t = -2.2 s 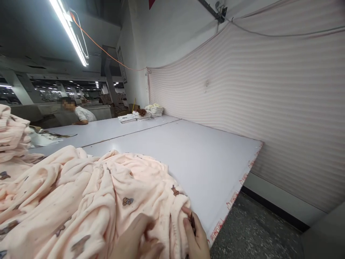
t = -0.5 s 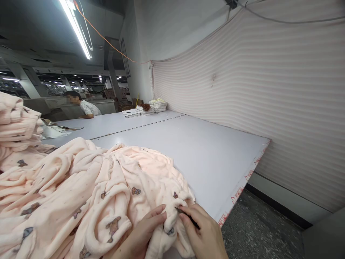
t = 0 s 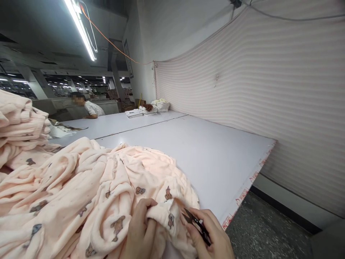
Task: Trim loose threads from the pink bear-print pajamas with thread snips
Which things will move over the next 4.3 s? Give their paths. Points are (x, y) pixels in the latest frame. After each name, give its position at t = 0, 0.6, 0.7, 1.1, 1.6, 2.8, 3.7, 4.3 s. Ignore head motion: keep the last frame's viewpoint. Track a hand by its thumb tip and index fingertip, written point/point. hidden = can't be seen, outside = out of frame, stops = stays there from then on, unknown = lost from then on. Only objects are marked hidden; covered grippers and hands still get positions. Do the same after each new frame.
black thread snips: (196, 224) (177, 233) (175, 233) (192, 220) (188, 236) (199, 205) (186, 213) (182, 220)
pink bear-print pajama pants: (164, 227) (158, 233) (157, 233) (158, 224) (158, 220) (158, 221) hidden hidden
pink bear-print pajama pants: hidden hidden hidden hidden (186, 198) (183, 208) (165, 213) (162, 220)
left hand: (156, 216)/(158, 208) (159, 237)/(152, 235) (158, 238)/(151, 237) (147, 221)/(159, 224) (155, 207)/(148, 196) (158, 223)/(147, 203) unknown
right hand: (188, 224)/(185, 209) (174, 234)/(169, 225) (174, 233)/(169, 225) (185, 219)/(181, 216) (181, 233)/(178, 230) (193, 201)/(193, 197) (181, 213)/(179, 206) (177, 218)/(174, 210)

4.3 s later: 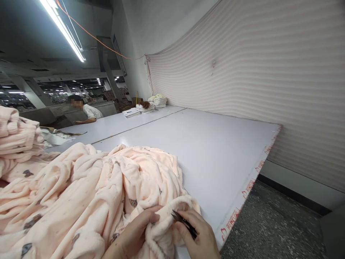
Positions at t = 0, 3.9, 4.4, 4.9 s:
black thread snips: (184, 223) (194, 182) (191, 201) (177, 189)
pink bear-print pajama pants: hidden (155, 177) (166, 183) (160, 193)
right hand: (179, 221)/(176, 213) (187, 180)/(189, 184) (184, 197)/(182, 194) (178, 191)/(174, 184)

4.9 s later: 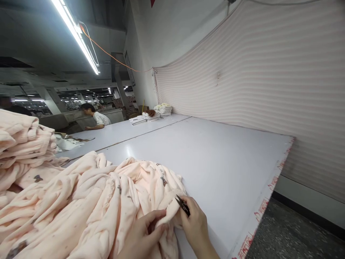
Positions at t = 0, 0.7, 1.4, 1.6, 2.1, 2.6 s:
black thread snips: (183, 206) (179, 221) (178, 218) (164, 217) (182, 210) (171, 231)
pink bear-print pajama pants: (164, 209) (161, 215) (157, 213) (153, 212) (154, 211) (148, 220)
left hand: (163, 223)/(167, 211) (158, 211)/(163, 208) (147, 216)/(148, 208) (150, 217)/(148, 211) (141, 215)/(147, 212) (147, 207)/(149, 201)
right hand: (183, 208)/(179, 200) (171, 222)/(169, 214) (173, 217)/(171, 215) (163, 219)/(159, 209) (176, 206)/(174, 202) (167, 229)/(163, 223)

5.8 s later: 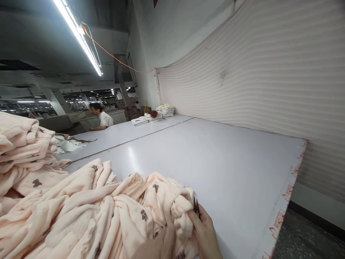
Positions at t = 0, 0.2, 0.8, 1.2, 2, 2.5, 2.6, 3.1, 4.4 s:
black thread snips: (197, 209) (198, 228) (192, 232) (188, 228) (182, 211) (183, 195) (185, 201) (185, 215) (171, 226)
pink bear-print pajama pants: (170, 209) (172, 205) (173, 222) (172, 225) (167, 211) (170, 216) (169, 218) (169, 222) (164, 225)
left hand: (178, 249)/(176, 227) (175, 230)/(176, 209) (165, 241)/(171, 235) (166, 242)/(170, 236) (170, 223)/(172, 225) (166, 224)/(168, 225) (167, 223)/(170, 225) (167, 235)/(174, 212) (159, 211)/(165, 205)
right hand: (189, 207)/(185, 200) (187, 221)/(184, 221) (194, 234)/(190, 226) (190, 233)/(183, 225) (182, 212)/(178, 211) (188, 197)/(185, 198) (185, 203)/(182, 200) (185, 216)/(178, 207) (176, 229)/(171, 213)

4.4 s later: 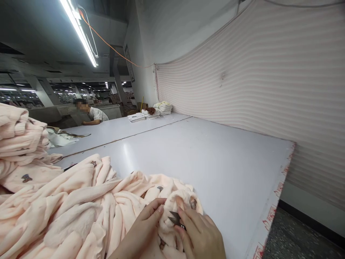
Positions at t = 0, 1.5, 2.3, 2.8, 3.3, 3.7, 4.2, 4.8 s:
black thread snips: (177, 220) (174, 214) (181, 215) (200, 205) (191, 196) (191, 196) (185, 195) (183, 198)
pink bear-print pajama pants: (170, 219) (171, 208) (169, 210) (176, 209) (170, 218) (151, 214) stops
pink bear-print pajama pants: hidden (197, 196) (197, 196) (197, 196) (192, 197) (185, 187) (181, 182) (171, 186)
left hand: (167, 206)/(171, 200) (160, 203)/(168, 211) (167, 215)/(169, 202) (166, 234)/(167, 232) (185, 227)/(185, 224) (187, 208)/(183, 200) (180, 202)/(182, 203) (173, 205)/(175, 204)
right hand: (182, 223)/(178, 208) (178, 215)/(170, 215) (179, 214)/(174, 210) (195, 199)/(195, 202) (191, 198)/(191, 196) (187, 200)/(185, 194) (187, 197)/(183, 190) (186, 196)/(184, 204)

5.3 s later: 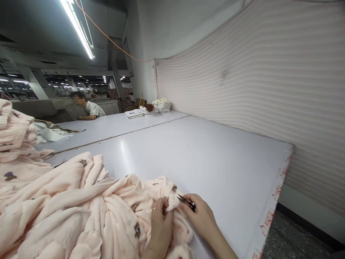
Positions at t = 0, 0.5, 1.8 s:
pink bear-print pajama pants: (168, 197) (177, 199) (188, 208)
left hand: (171, 206)/(171, 207) (172, 206)/(176, 204) (157, 211)/(163, 207)

